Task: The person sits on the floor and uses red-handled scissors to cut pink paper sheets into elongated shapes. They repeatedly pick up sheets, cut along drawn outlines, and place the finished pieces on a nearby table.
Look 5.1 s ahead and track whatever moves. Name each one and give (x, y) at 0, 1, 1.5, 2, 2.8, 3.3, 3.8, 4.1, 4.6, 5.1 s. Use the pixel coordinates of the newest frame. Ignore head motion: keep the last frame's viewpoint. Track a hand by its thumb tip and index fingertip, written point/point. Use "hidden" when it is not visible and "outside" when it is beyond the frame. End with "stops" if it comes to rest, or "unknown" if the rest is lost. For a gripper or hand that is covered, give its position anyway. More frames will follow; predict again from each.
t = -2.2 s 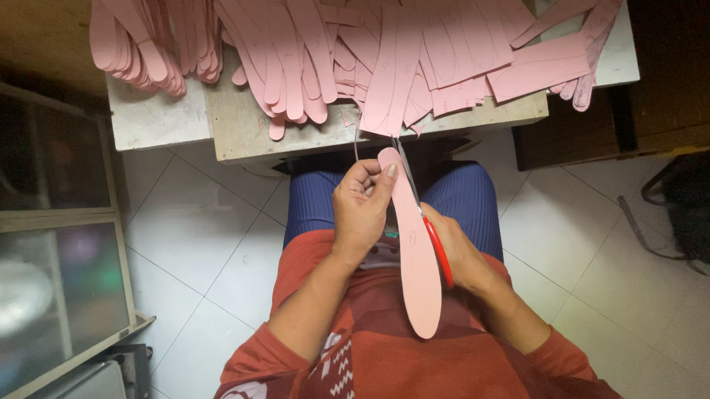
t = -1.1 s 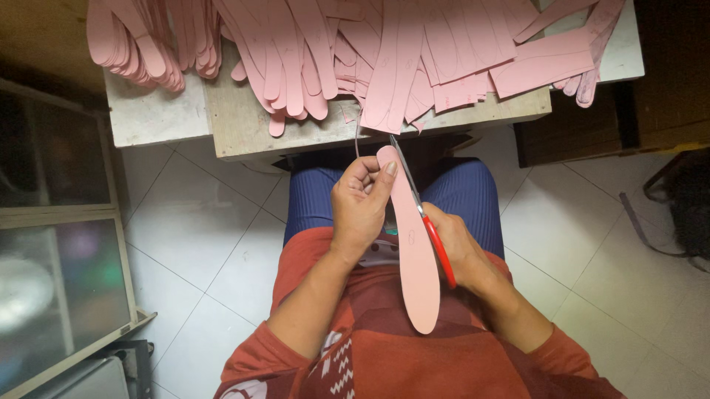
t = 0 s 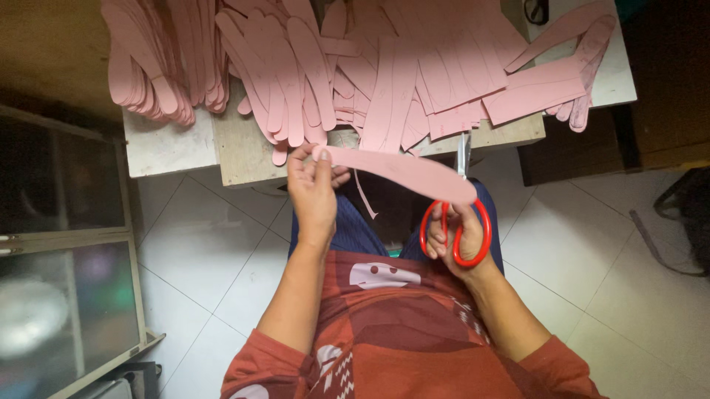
red-handled scissors: (459, 202) (422, 212) (418, 221) (412, 233) (416, 250) (413, 257) (413, 258) (417, 259) (422, 257) (431, 255)
pink paper sheet with insole outlines: (390, 94) (391, 89) (339, 80) (303, 102) (352, 233) (373, 248) (372, 249) (375, 248) (376, 247) (387, 260)
left hand: (323, 154)/(317, 147) (397, 140)/(363, 96) (356, 130)/(357, 120) (334, 166)/(328, 144) (336, 199)/(330, 172) (367, 214)/(360, 183) (367, 214)/(360, 185) (372, 214)/(364, 184) (370, 213)/(364, 185) (391, 225)/(393, 193)
right hand: (455, 201)/(435, 216) (410, 218)/(414, 232) (414, 235)/(403, 238) (407, 251)/(392, 242) (409, 272)/(395, 260) (401, 276)/(397, 262) (404, 284)/(398, 254) (404, 272)/(407, 262) (411, 262)/(415, 270) (419, 264)/(407, 223)

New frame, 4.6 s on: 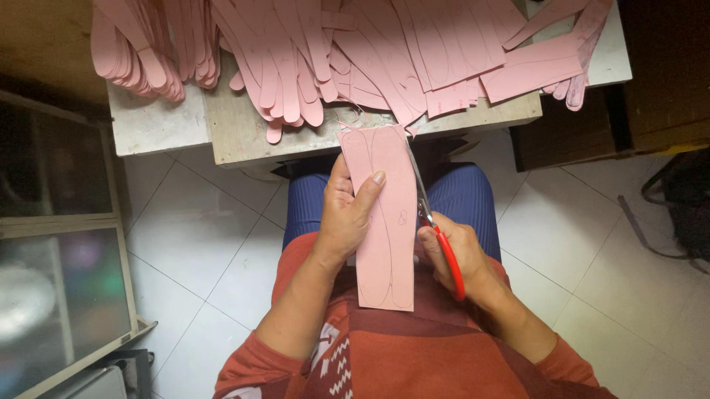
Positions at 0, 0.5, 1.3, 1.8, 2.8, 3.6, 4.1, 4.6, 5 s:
red-handled scissors: (430, 222) (444, 214) (449, 209) (468, 202) (475, 209) (464, 190) (474, 165) (434, 210) (435, 206)
pink paper sheet with insole outlines: (383, 215) (394, 227) (391, 224) (403, 226) (386, 229) (383, 250) (338, 148) (307, 154) (305, 158)
left hand: (380, 175)/(374, 147) (402, 186)/(403, 155) (400, 188)/(403, 155) (425, 190)/(432, 161) (418, 201)/(426, 172) (416, 229)/(423, 210) (416, 176)/(427, 182) (385, 165)/(404, 160) (390, 165)/(399, 153)
right hand: (421, 226)/(423, 237) (433, 219)/(418, 185) (443, 215)/(436, 227) (465, 214)/(436, 189) (472, 227)/(471, 233) (451, 206)/(450, 204) (440, 184)/(433, 189) (435, 245)/(407, 197) (432, 237)/(413, 216)

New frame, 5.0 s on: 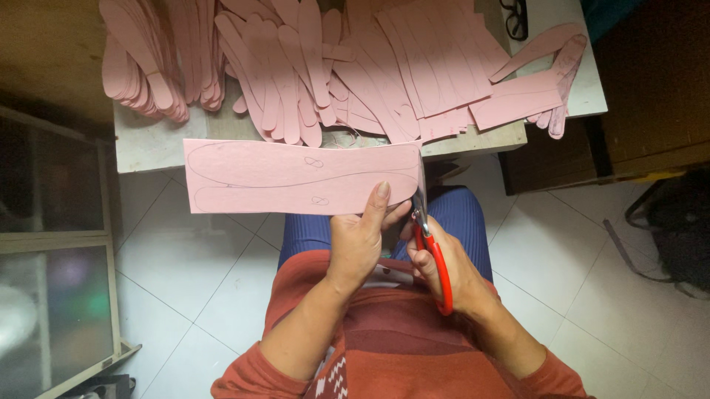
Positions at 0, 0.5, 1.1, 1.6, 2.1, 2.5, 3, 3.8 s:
red-handled scissors: (424, 226) (425, 232) (424, 235) (436, 238) (428, 240) (422, 238) stops
pink paper sheet with insole outlines: (302, 178) (304, 153) (326, 109) (361, 111) (357, 113) (347, 115) (378, 125) (353, 130)
left hand: (382, 187)/(390, 176) (373, 183)/(384, 175) (387, 182)/(365, 154) (408, 197)/(394, 170) (394, 198)/(383, 167) (377, 180)/(372, 158) (389, 194)/(383, 171) (372, 181)/(367, 161)
right hand: (420, 256)/(403, 236) (419, 253)/(418, 251) (416, 253)/(418, 258) (436, 255)/(409, 231) (422, 253)/(424, 265) (416, 250)/(426, 267) (421, 245)/(411, 259) (414, 248)/(428, 264)

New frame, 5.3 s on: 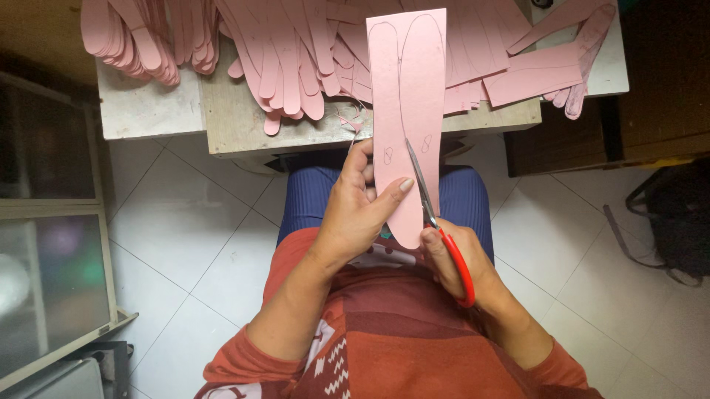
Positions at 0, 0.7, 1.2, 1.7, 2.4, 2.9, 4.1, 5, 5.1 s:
red-handled scissors: (434, 224) (435, 225) (434, 226) (439, 227) (435, 224) (432, 225) (440, 244) (407, 180) (407, 178)
pink paper sheet with insole outlines: (407, 127) (414, 156) (412, 156) (411, 155) (409, 180) (406, 182) (403, 184) (402, 198) (401, 198)
left hand: (407, 180)/(393, 143) (393, 179)/(385, 142) (391, 179)/(383, 140) (395, 177)/(387, 141) (396, 166)/(390, 141) (394, 165)/(388, 139) (387, 164)/(383, 142) stops
right hand: (427, 228)/(426, 251) (421, 236)/(409, 216) (420, 227)/(408, 218) (412, 237)/(410, 223) (413, 236)/(408, 222) (411, 229)/(399, 223) (405, 232)/(402, 219) (378, 192)/(367, 177) (383, 199)/(372, 184)

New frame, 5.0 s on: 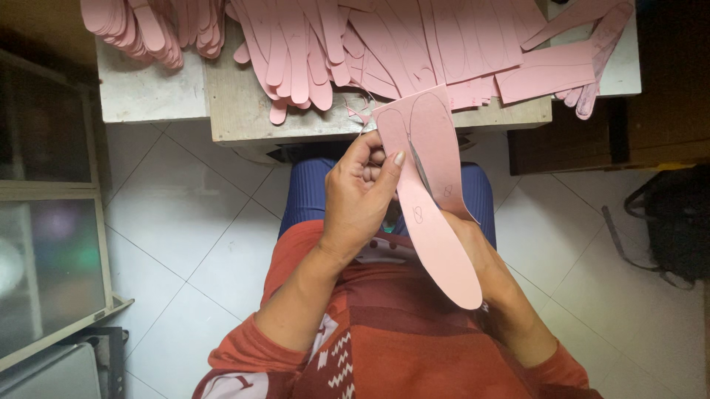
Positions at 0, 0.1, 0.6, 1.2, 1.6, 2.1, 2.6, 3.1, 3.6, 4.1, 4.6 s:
red-handled scissors: (423, 175) (422, 173) (422, 167) (423, 171) (420, 165) (437, 218) (440, 208) (443, 210) (444, 205) (453, 144) (460, 31)
pink paper sheet with insole outlines: (417, 194) (417, 194) (416, 187) (421, 205) (419, 199) (408, 207) (424, 236) (425, 236) (425, 230) (432, 165) (411, 59)
left hand: (401, 156)/(398, 138) (403, 156)/(398, 138) (397, 147)/(391, 129) (402, 155)/(400, 139) (399, 151)/(398, 134) (395, 152)/(382, 119) (413, 170)/(403, 145) (419, 171)/(406, 148) (418, 169)/(407, 145) (428, 88)/(427, 94) outside
right hand: (392, 186)/(380, 170) (396, 194)/(384, 178) (390, 182)/(379, 165) (385, 175)/(374, 159) (394, 191)/(382, 174) (437, 227)/(408, 227) (433, 217)/(407, 202) (433, 214)/(412, 206) (439, 209)/(426, 225) (448, 146)/(447, 173) (454, 24)/(434, 65)

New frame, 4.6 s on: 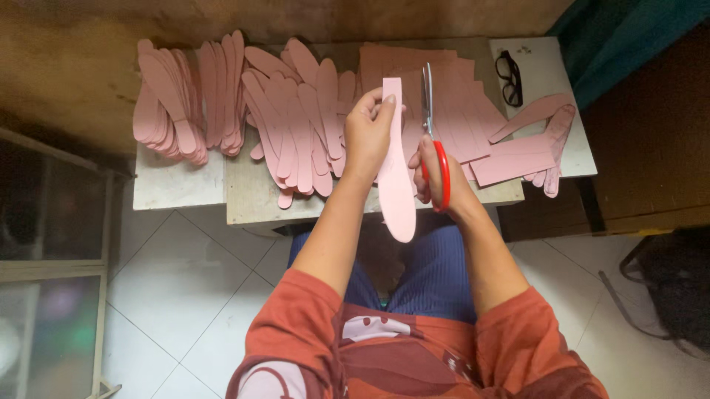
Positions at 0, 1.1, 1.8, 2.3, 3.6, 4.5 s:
red-handled scissors: (432, 142) (434, 314) (429, 293) (428, 297) (435, 276) (428, 279)
pink paper sheet with insole outlines: (394, 164) (384, 356) (372, 332) (338, 318) (341, 257) (325, 234)
left hand: (395, 94)/(398, 91) (411, 278)/(414, 272) (408, 261)/(409, 259) (386, 264)/(392, 263) (413, 244)/(409, 223) (411, 244)/(398, 220)
right hand: (425, 138)/(414, 165) (419, 346)/(407, 286) (430, 315)/(411, 301) (438, 320)/(433, 327) (446, 298)/(408, 287) (435, 302)/(399, 270)

